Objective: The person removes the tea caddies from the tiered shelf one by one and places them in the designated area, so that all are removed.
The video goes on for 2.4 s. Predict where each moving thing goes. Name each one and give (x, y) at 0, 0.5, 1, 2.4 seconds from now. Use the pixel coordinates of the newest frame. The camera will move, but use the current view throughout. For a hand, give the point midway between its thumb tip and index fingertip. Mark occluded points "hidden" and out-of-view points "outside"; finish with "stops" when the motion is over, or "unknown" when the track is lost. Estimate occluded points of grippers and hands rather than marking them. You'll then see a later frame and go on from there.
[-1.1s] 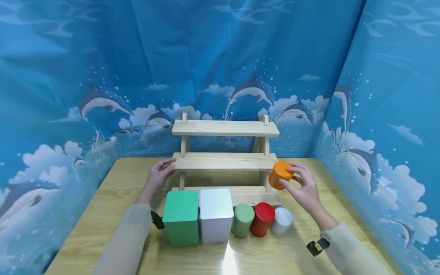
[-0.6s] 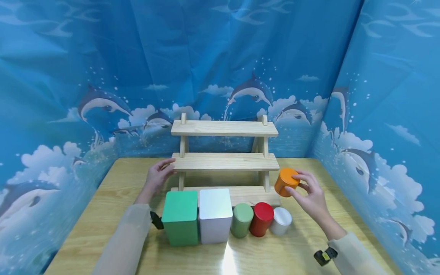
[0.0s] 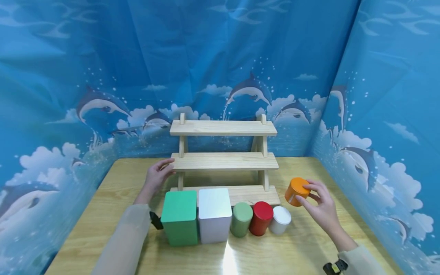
orange cylindrical tea caddy: (297, 192) (300, 199) (300, 207) (297, 216)
right hand: (301, 194) (304, 200) (304, 207) (300, 218)

